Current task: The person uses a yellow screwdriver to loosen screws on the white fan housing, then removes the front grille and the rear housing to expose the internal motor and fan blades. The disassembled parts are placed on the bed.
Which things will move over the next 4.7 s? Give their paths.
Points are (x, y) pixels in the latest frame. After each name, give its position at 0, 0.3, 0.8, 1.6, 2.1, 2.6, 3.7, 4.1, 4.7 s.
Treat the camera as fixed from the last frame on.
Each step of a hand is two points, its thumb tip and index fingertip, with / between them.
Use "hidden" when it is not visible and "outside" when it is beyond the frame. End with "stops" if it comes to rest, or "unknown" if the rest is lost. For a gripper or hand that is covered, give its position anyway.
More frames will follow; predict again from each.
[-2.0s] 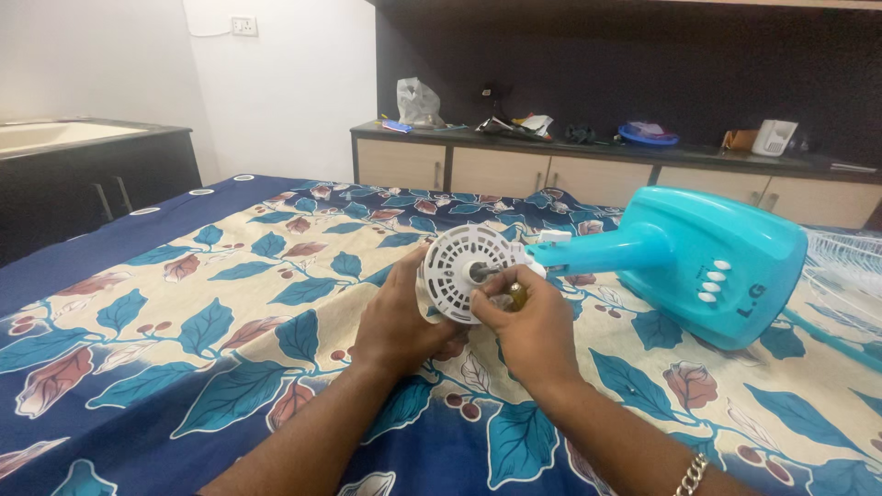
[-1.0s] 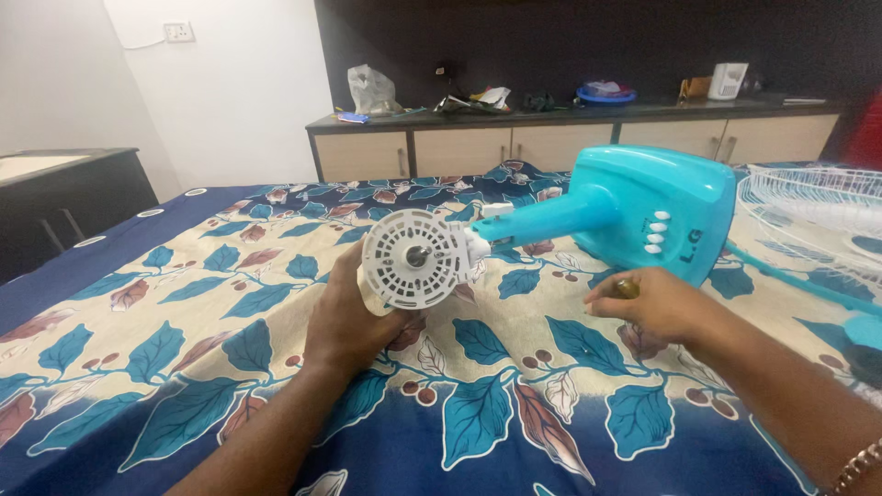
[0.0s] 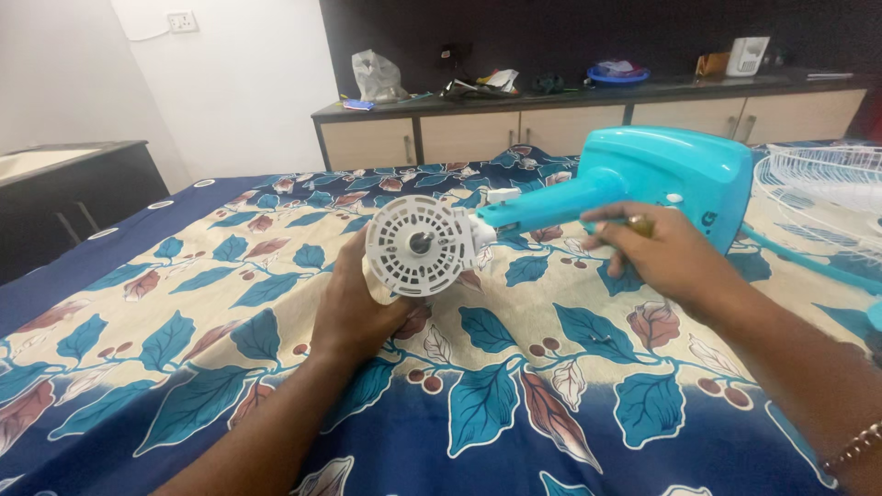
yellow screwdriver: (639, 226) (518, 207) (437, 230) (425, 205) (424, 202) (425, 201) (399, 187) (392, 194) (407, 195)
turquoise table fan with white motor housing: (560, 203) (538, 214) (543, 210) (545, 202) (550, 204) stops
left hand: (424, 298)/(369, 225) (426, 295)/(372, 220) (426, 283)/(376, 207) stops
right hand: (599, 230)/(586, 221) (549, 135)/(527, 193) (416, 233)/(429, 224) (413, 208)/(435, 186) (408, 204)/(434, 184) (410, 202)/(440, 184) (382, 207)/(375, 155) (388, 197)/(363, 143) (405, 195)/(389, 160)

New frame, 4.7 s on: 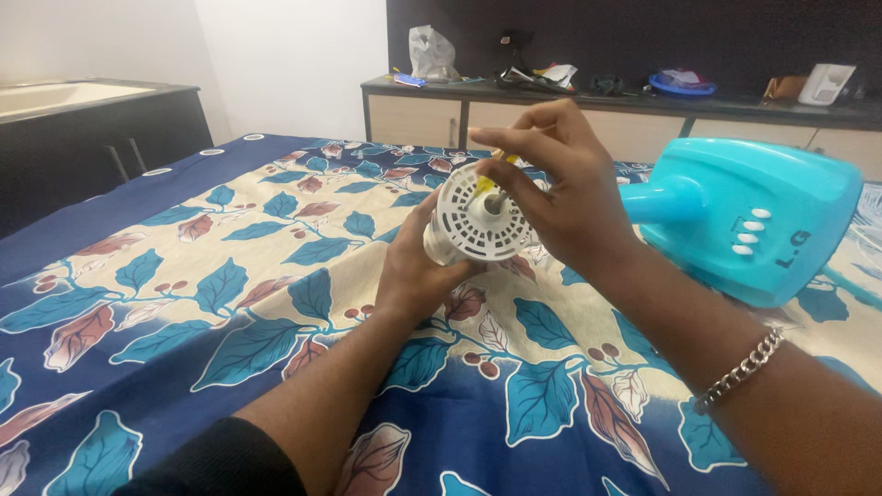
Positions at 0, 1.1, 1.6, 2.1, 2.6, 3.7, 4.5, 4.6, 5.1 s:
yellow screwdriver: (491, 174) (498, 190) (501, 189) (503, 181) (500, 178) (505, 180) (497, 185) stops
right hand: (488, 173)/(480, 135) (492, 199)/(483, 143) (498, 192)/(520, 134) (494, 185)/(501, 130) (493, 181)/(496, 113) (486, 198)/(499, 135) (493, 191)/(488, 134) (495, 195)/(488, 141) (493, 182)/(487, 133)

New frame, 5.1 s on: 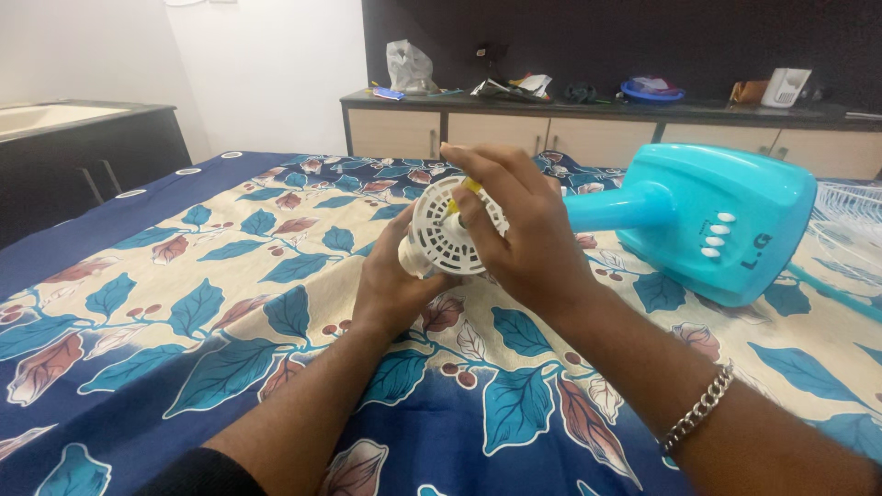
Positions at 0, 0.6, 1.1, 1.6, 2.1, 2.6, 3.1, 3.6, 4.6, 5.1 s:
right hand: (458, 195)/(449, 149) (450, 201)/(449, 152) (461, 198)/(460, 154) (455, 208)/(450, 161) (457, 200)/(462, 131) (446, 196)/(438, 146) (462, 182)/(461, 129) (457, 189)/(458, 153) (455, 200)/(454, 157) (457, 217)/(454, 173)

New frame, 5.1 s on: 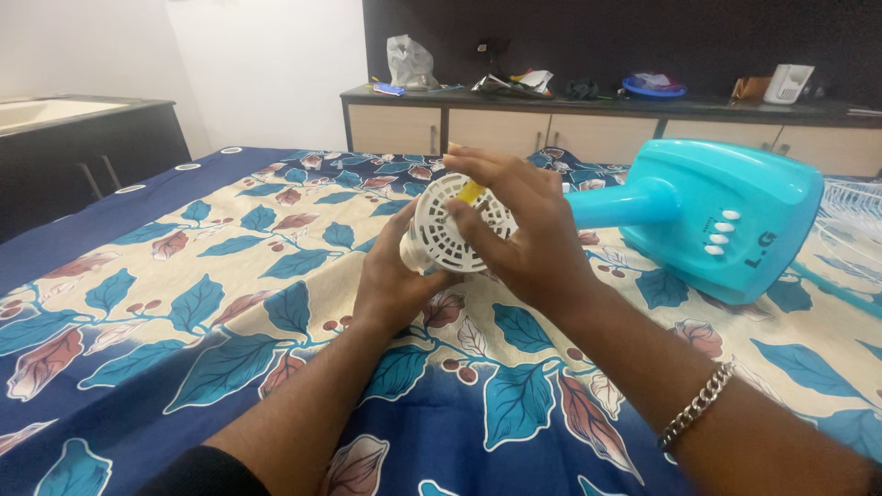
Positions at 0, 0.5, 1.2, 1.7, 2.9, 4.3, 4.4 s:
yellow screwdriver: (469, 194) (477, 192) (515, 127) (483, 161) (506, 175) (498, 193) (495, 193)
right hand: (459, 211)/(456, 166) (464, 197)/(464, 160) (539, 89)/(513, 98) (473, 138)/(485, 131) (491, 150)/(509, 149) (489, 171)/(473, 190) (490, 170)/(476, 188)

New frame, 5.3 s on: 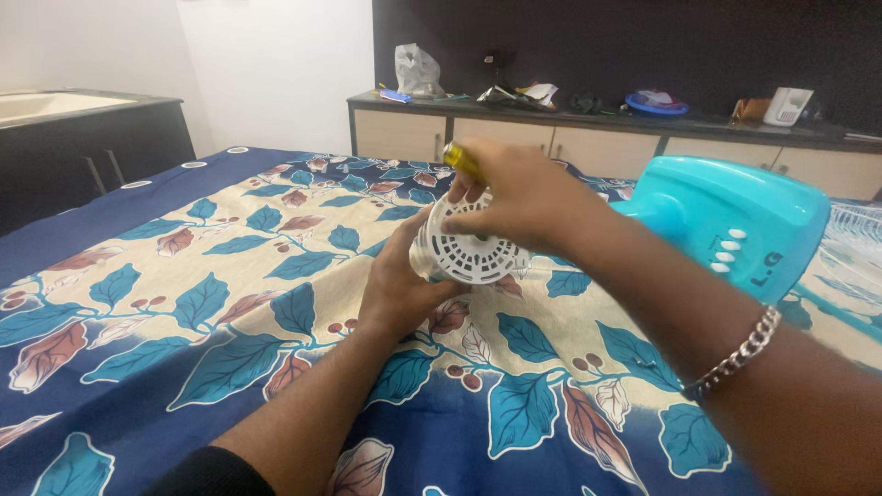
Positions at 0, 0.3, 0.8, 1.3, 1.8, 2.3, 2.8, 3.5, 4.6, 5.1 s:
yellow screwdriver: (460, 160) (445, 197) (453, 184) (599, 151) (673, 272) (676, 303) (625, 211) (553, 230) (548, 219) (542, 218)
turquoise table fan with white motor housing: (623, 215) (605, 221) (607, 221) (602, 227) (618, 222) (618, 220) (606, 223) (621, 219) (632, 217) (630, 218)
small metal screw: hidden hidden hidden (551, 199) (645, 300) (656, 361) (656, 361) hidden hidden hidden
right hand: (444, 229)/(456, 178) (451, 242)/(456, 213) (450, 239)/(458, 205) (557, 199)/(564, 180) (646, 309)/(662, 296) (641, 322)/(673, 332) (655, 189)/(632, 196) (547, 234)/(554, 221) (530, 227)/(552, 205) (524, 230)/(524, 180)

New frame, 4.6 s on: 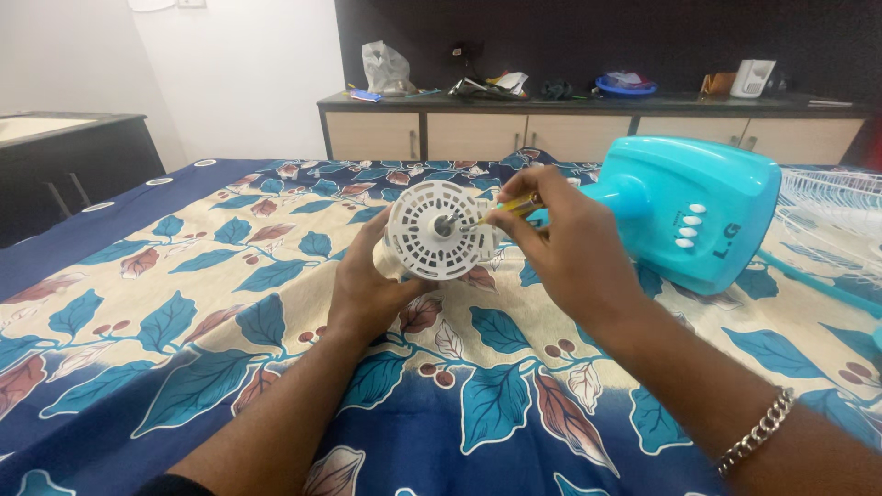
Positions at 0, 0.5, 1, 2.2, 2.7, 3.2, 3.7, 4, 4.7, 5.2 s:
yellow screwdriver: (507, 209) (500, 209) (500, 208) (489, 219) (491, 207) (488, 206) (492, 208) stops
turquoise table fan with white motor housing: (593, 200) (591, 201) (593, 201) (598, 201) (585, 200) (612, 199) stops
right hand: (490, 218)/(511, 194) (483, 222)/(478, 172) (485, 215)/(483, 154) (480, 238)/(481, 194) (491, 221)/(488, 177) (485, 213)/(471, 173) (491, 216)/(488, 174) (508, 206)/(513, 169) (501, 219)/(488, 188) (499, 217)/(493, 177)

